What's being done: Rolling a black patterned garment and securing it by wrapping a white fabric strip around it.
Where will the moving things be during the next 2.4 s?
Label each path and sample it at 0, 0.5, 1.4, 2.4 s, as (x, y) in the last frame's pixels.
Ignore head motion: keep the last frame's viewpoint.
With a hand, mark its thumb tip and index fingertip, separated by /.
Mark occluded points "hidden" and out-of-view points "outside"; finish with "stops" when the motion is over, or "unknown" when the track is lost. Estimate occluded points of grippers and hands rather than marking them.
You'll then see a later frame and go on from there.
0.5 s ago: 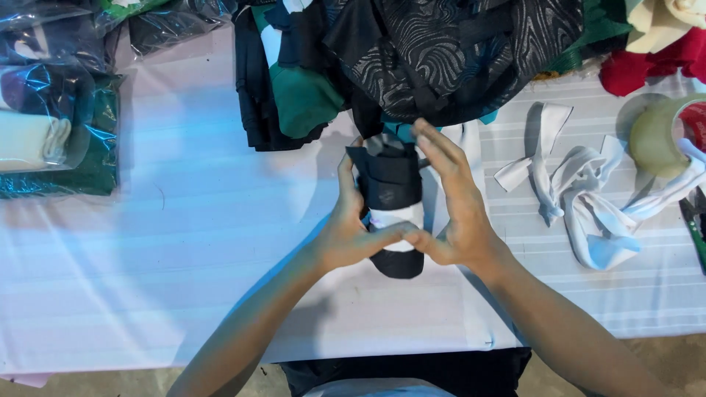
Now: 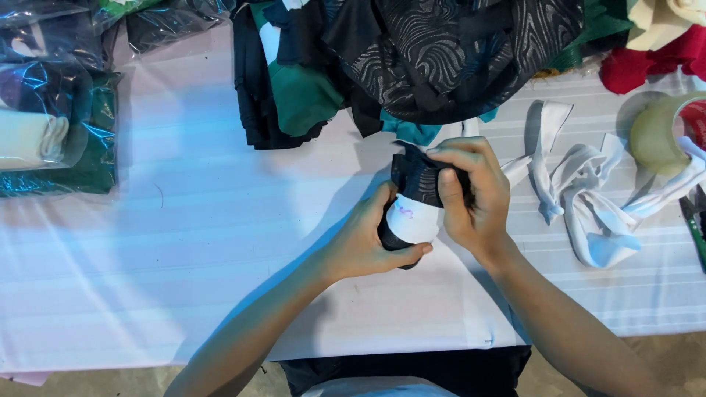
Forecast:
rolled black patterned garment with white band: (417, 210) (417, 219) (418, 203) (377, 169)
left hand: (425, 246)/(411, 201) (414, 260)/(418, 198) (430, 253)/(425, 193) (410, 220)/(394, 183)
right hand: (448, 169)/(432, 154) (416, 220)/(408, 185) (413, 195)/(435, 137) (388, 194)/(374, 167)

